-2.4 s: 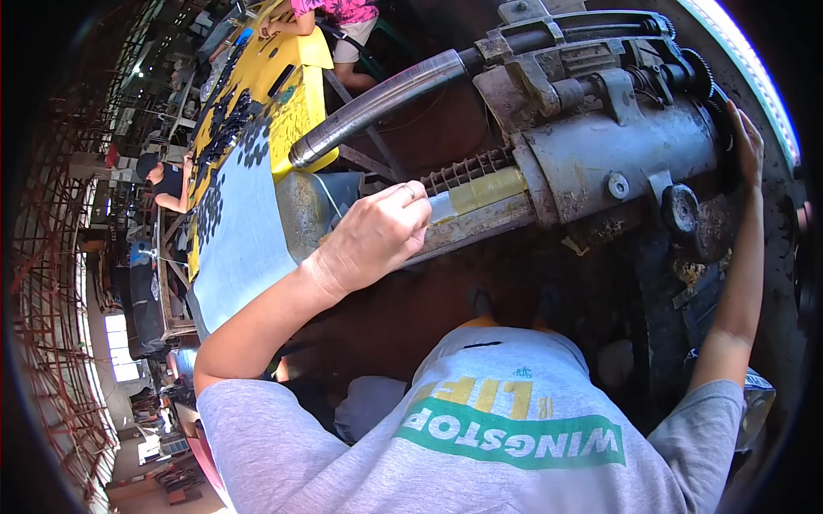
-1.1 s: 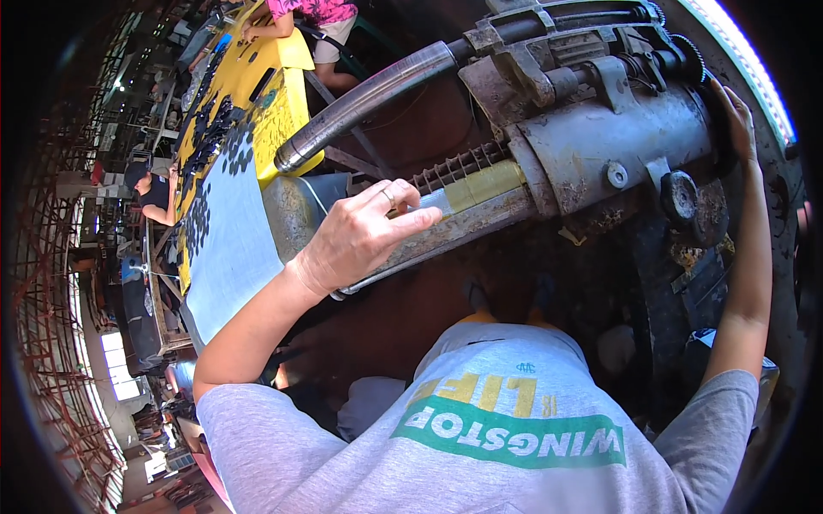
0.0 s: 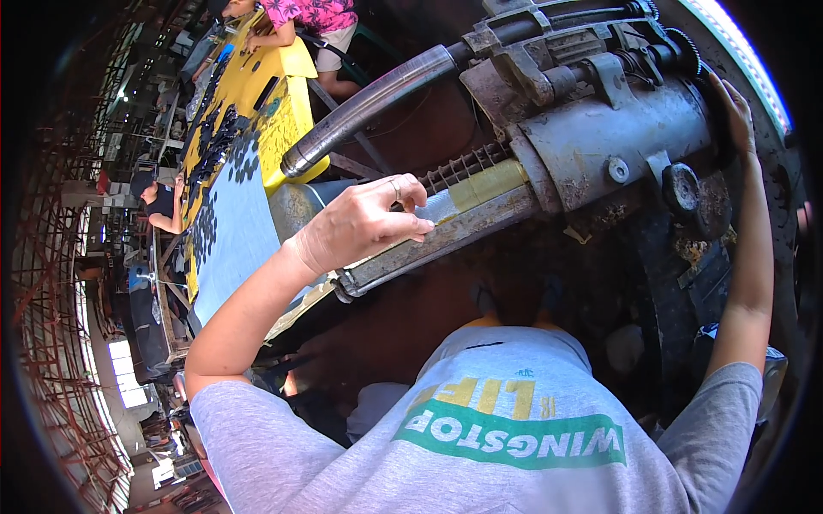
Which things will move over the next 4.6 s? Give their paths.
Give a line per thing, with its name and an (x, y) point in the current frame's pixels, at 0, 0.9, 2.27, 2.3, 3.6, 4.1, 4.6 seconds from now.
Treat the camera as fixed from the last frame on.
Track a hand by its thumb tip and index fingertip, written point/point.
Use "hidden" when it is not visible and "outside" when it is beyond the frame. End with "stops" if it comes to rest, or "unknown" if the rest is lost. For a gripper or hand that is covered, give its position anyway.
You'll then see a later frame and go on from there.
left hand: (419, 240)/(434, 229) (421, 230)/(420, 223) (430, 237)/(427, 233) (432, 236)/(428, 233) (428, 230)/(441, 215) (423, 230)/(437, 215) (409, 247)/(417, 225)
right hand: (718, 83)/(710, 69) (700, 52)/(685, 33) (695, 36)/(675, 20) (697, 35)/(677, 18) (717, 85)/(709, 81) stops

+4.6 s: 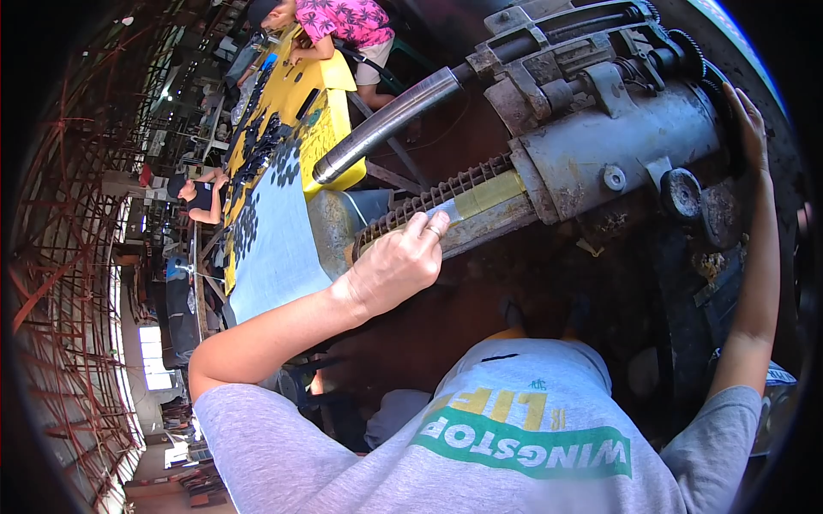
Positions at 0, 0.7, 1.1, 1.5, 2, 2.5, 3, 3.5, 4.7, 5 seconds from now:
left hand: (421, 250)/(429, 230) (425, 231)/(425, 225) (421, 232)/(419, 228) (431, 231)/(424, 225) (425, 232)/(427, 234) (433, 230)/(432, 231) (435, 230)/(434, 224) (425, 249)/(444, 232) (430, 237)/(431, 229) (430, 234)/(431, 226)
right hand: (728, 93)/(720, 83) (729, 92)/(718, 84) (745, 128)/(736, 116) (757, 152)/(740, 141) (711, 64)/(705, 66) (734, 91)/(727, 81) (749, 156)/(747, 144) (717, 61)/(712, 64) (733, 102)/(728, 88) (748, 135)/(741, 121)

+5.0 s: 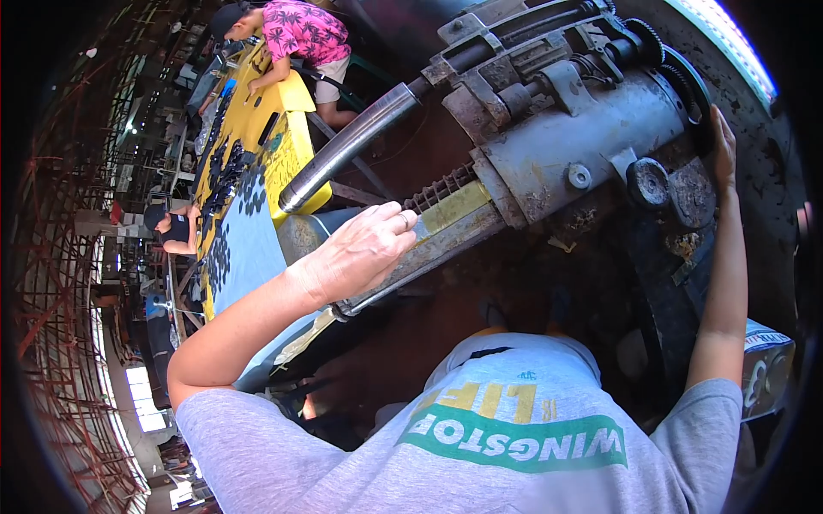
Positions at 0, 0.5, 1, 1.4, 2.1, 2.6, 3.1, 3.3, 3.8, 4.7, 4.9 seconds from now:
black machine handwheel: (692, 100) (702, 102) (703, 98) (705, 98) (706, 97) (709, 100) (703, 97) (708, 96) (689, 100) stops
small scrap of dried glue: hidden hidden hidden hidden (407, 246) (346, 211) (384, 300) (481, 312) (704, 229) (655, 325) (638, 304)
left hand: (401, 253)/(401, 245) (403, 250)/(402, 241) (399, 250)/(399, 242) (402, 245)/(399, 238) (408, 250)/(404, 245) (326, 213)/(339, 208) (384, 306)/(379, 302) (475, 307)/(484, 315) (548, 247)/(599, 267) (557, 250)/(599, 258) (562, 254)/(606, 267)
right hand: (713, 113)/(705, 100) (722, 104)/(709, 96) (707, 86)/(698, 74) (731, 147)/(717, 145) (710, 81)/(700, 75) (736, 137)/(723, 140) (712, 78)/(704, 71) (715, 78)/(708, 80) (707, 246)/(713, 231) (660, 326)/(659, 324) (642, 315)/(645, 307)

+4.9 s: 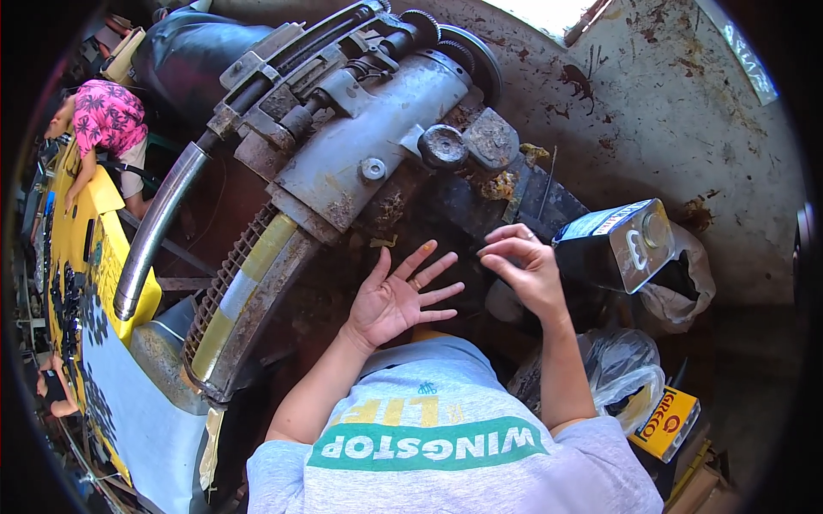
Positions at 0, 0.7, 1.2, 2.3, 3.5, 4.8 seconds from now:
small scrap of dried glue: (480, 254) (457, 263) (508, 213) (510, 192) hidden hidden
left hand: (386, 249)/(433, 240) (400, 250)/(459, 264) (395, 248)/(448, 256) unknown
right hand: (488, 261)/(488, 253) (465, 266)/(465, 258) (511, 216)/(510, 212) (506, 205)/(523, 185) (446, 284)/(448, 271) (444, 281)/(448, 268)

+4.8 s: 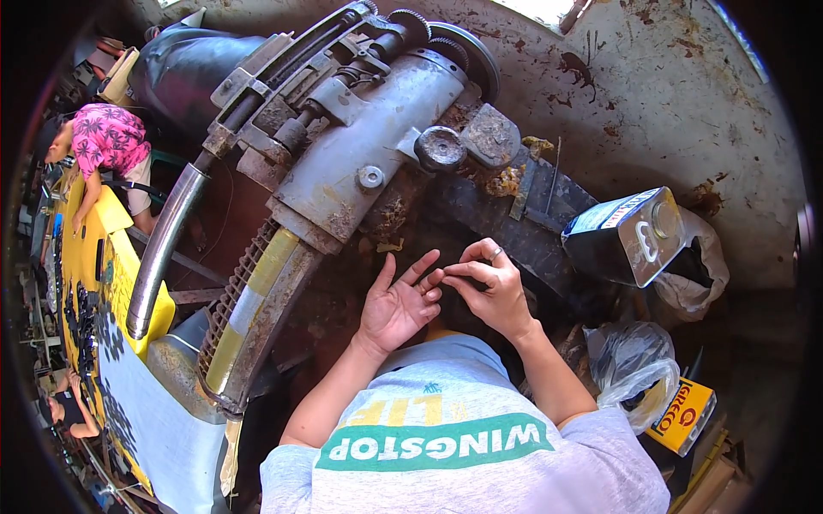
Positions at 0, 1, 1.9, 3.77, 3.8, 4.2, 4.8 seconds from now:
left hand: (390, 256)/(436, 252) (393, 262)/(432, 261) (382, 266)/(419, 262) (374, 255)/(409, 291) (374, 255)/(410, 290) (379, 258)/(425, 292) (408, 269)/(461, 275)
right hand: (451, 283)/(454, 270) (515, 204)/(527, 189) (509, 203)/(520, 186) (469, 281)/(472, 258) (464, 290)/(467, 266) (457, 287)/(453, 270) (473, 269)/(474, 268)

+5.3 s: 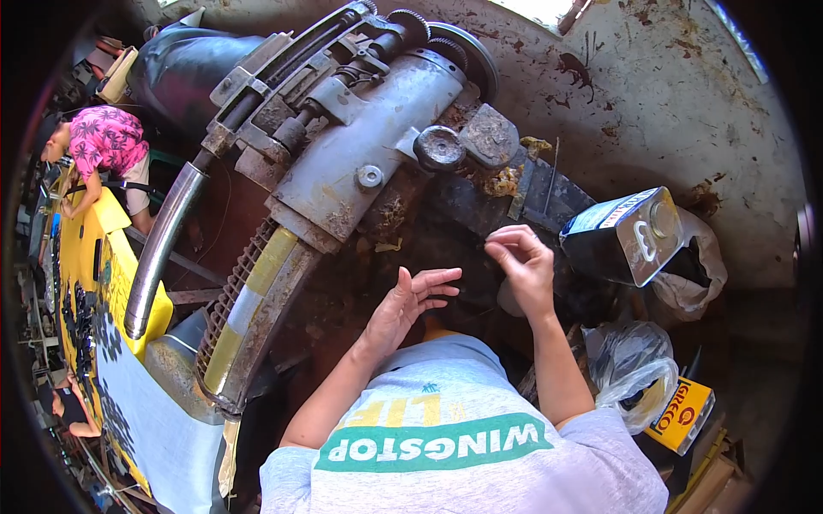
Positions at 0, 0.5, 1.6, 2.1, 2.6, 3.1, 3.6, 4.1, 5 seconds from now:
left hand: (399, 268)/(457, 274) (431, 285)/(454, 280) unknown
right hand: (492, 247)/(492, 242) (505, 234)/(487, 231) (541, 218)/(503, 221) (524, 235)/(539, 215) (529, 176)/(540, 161) (533, 189)/(532, 186) (546, 175)/(515, 179) (527, 190)/(518, 186) (495, 200)/(493, 181)

